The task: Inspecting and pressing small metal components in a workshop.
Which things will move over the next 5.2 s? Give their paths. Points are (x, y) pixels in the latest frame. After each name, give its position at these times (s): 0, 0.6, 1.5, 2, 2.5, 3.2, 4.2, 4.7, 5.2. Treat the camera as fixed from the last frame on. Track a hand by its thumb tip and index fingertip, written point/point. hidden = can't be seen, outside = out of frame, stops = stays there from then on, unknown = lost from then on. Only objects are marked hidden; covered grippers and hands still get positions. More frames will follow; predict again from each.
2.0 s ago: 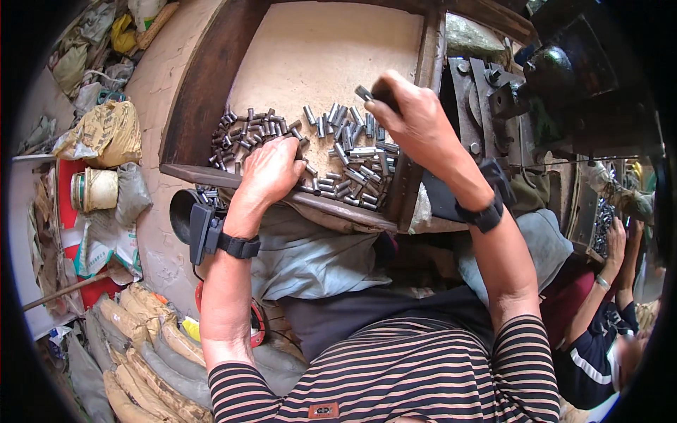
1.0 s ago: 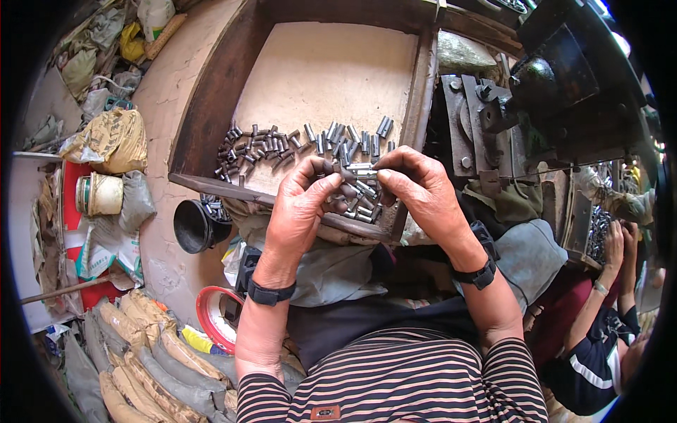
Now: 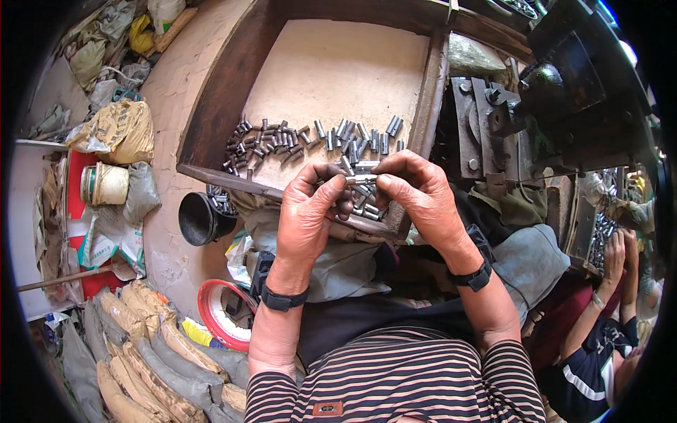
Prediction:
handful of small metal pins: (338, 197) (295, 156) (316, 185) (331, 187) (290, 175) (291, 166) (285, 152) (288, 168) (293, 172)
left hand: (337, 181)/(338, 173) (290, 136)/(305, 135) (311, 191)/(320, 190) (321, 186)/(334, 187) (293, 179)/(282, 172) (307, 168)/(291, 167) (288, 153)/(298, 146) (290, 146)/(303, 133) (297, 147)/(302, 148)
right hand: (381, 180)/(376, 176) (357, 197)/(354, 194) (366, 203)/(358, 204) (374, 200)/(370, 200) (376, 194)/(372, 191) (353, 191)/(351, 186) (332, 184)/(317, 179) (378, 137)/(379, 132) (385, 103)/(388, 99)

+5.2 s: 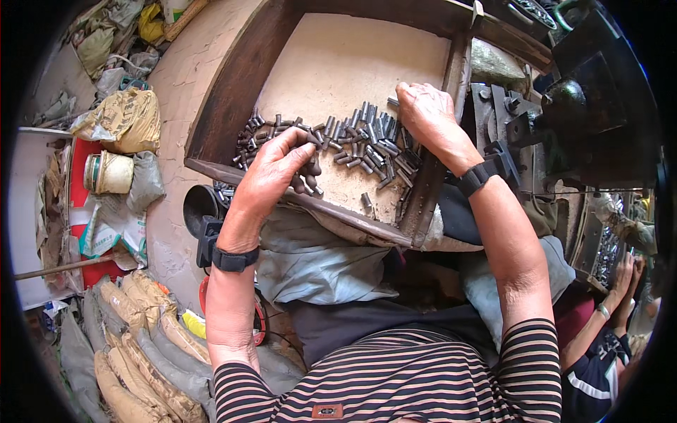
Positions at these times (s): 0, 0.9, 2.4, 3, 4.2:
handful of small metal pins: (307, 172) (365, 192) (388, 209) (344, 168) (436, 130)
shiny metal sleeve: (394, 103) (400, 177) (419, 214) hidden hidden
left hand: (312, 146)/(318, 148) (370, 164)/(372, 159) (409, 223)/(413, 200) (323, 141)/(341, 142) (315, 181)/(304, 173)
right hand: (403, 104)/(406, 101) (411, 189)/(407, 180) (437, 207)/(436, 203) (423, 128)/(434, 118) (447, 120)/(449, 116)

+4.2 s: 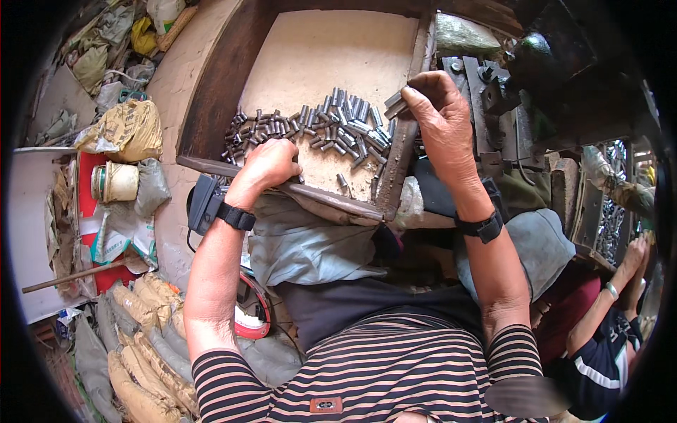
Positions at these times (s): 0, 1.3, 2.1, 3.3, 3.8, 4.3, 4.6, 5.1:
handful of small metal pins: (396, 104) (330, 176) (334, 179) (324, 177) (332, 170) (376, 161) (396, 159) (437, 145)
shiny metal sleeve: hidden (361, 160) (374, 179) hidden hidden hidden hidden hidden
left hand: (297, 169)/(287, 162) (340, 155)/(343, 150) (355, 181)/(356, 172) (311, 161)/(314, 158) (313, 142)/(324, 145) (353, 131)/(371, 135) (383, 145)/(394, 134) (433, 132)/(435, 123)
right hand: (404, 92)/(408, 89) (384, 170)/(380, 159) (396, 183)/(391, 175) (379, 161)/(378, 157) (359, 188)/(373, 182) (383, 195)/(385, 184) (410, 194)/(412, 183) (614, 237)/(614, 232)

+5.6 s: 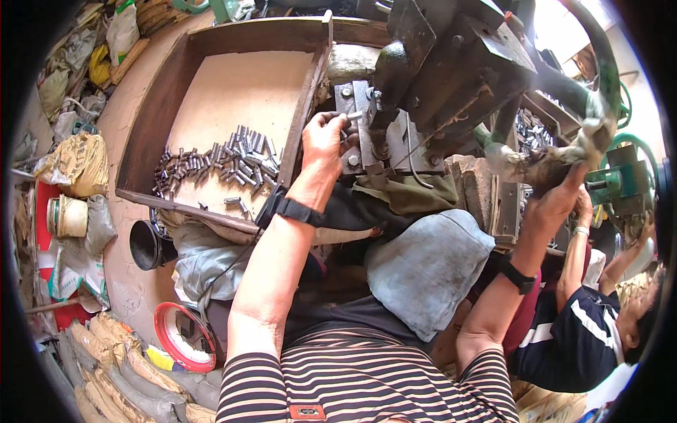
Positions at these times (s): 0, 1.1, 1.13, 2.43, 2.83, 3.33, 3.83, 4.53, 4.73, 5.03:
cloth-wrapped green press handwheel: (592, 137) (603, 128) (604, 123) (602, 130) (603, 125) (602, 126) (602, 129) (572, 158) (555, 170) (550, 166)
handful of small metal pins: (345, 125) (353, 112) (355, 111) (344, 108) (354, 119) (344, 109) (355, 118) hidden hidden hidden
left hand: (344, 114)/(341, 114) (357, 96)/(353, 100) (357, 97)/(353, 99) (350, 99)/(340, 106) (363, 109)/(361, 112) (353, 103)/(344, 106) (363, 110)/(362, 114) (261, 154)/(257, 156) (206, 186)/(198, 181) (208, 203)/(196, 197)
right hand: (574, 161)/(567, 145) (567, 131)/(566, 129) (568, 129)/(567, 126) (561, 132)/(561, 129) (570, 127)/(567, 123) (565, 129)/(564, 123) (562, 135)/(563, 131) (530, 160)/(537, 152) (517, 195)/(521, 186) (476, 212)/(476, 210)

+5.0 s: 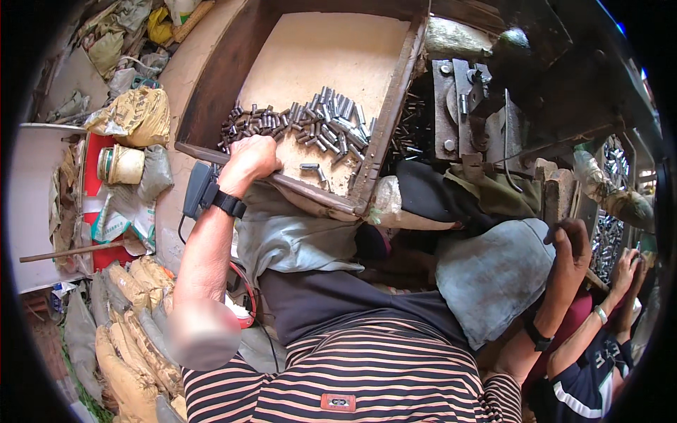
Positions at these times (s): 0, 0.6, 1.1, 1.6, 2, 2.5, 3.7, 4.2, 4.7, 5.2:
handful of small metal pins: (264, 155) (275, 145) (275, 158) (284, 162) (322, 169) (330, 173) (308, 161) (293, 145) (285, 145) (304, 166)
shiny metal sleeve: (309, 166) (309, 166) (315, 164) (321, 155) (355, 161) (348, 157) hidden hidden hidden hidden
shiny metal sleeve: hidden hidden hidden hidden hidden hidden hidden hidden (350, 126) (340, 146)
left hand: (278, 165)/(265, 157) (276, 134)/(277, 133) (276, 152)/(278, 146) (279, 153)/(282, 149) (316, 154)/(319, 150) (322, 150)/(323, 151) (327, 171)/(310, 167) (301, 126)/(304, 131) (284, 135)/(289, 127) (303, 148)/(307, 144)
right hand: (558, 230)/(558, 228) (333, 176)/(335, 166) (324, 167)/(324, 155) (319, 162)/(324, 146) (362, 149)/(366, 151) (374, 150)/(377, 152) (389, 134)/(391, 139) (366, 131)/(369, 124) (358, 129)/(358, 122) (349, 147)/(345, 141)

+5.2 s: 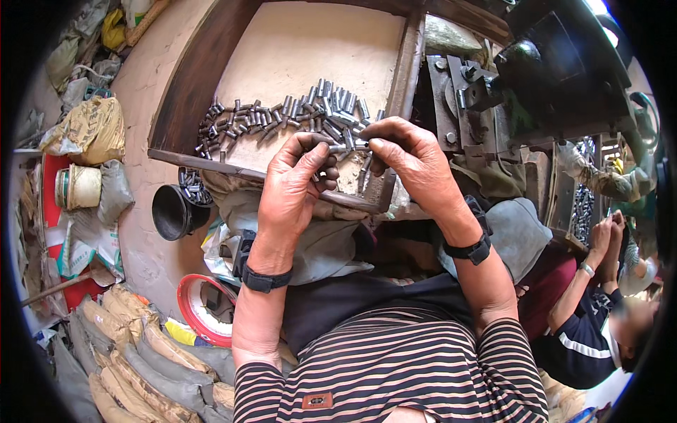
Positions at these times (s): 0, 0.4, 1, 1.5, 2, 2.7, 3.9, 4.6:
handful of small metal pins: (322, 167) (340, 171) (345, 191) (339, 188) (348, 205) (285, 160) (290, 122) (332, 164)
shiny metal sleeve: (361, 144) (367, 156) (370, 173) (376, 177) (380, 195) hidden hidden hidden
shiny metal sleeve: hidden hidden hidden hidden hidden hidden (357, 130) (366, 152)
left hand: (321, 147)/(322, 143) (345, 156)/(345, 149) (344, 171)/(343, 163) (356, 186)/(356, 177) (365, 205)/(364, 197) (262, 142)/(283, 137) (302, 127)/(297, 122) (335, 151)/(337, 143)
right hand: (372, 145)/(365, 138) (386, 154)/(383, 149) (391, 171)/(389, 159) (395, 174)/(391, 165) (394, 191)/(393, 181) (376, 153)/(380, 149) (361, 143)/(365, 136) (381, 154)/(378, 148)

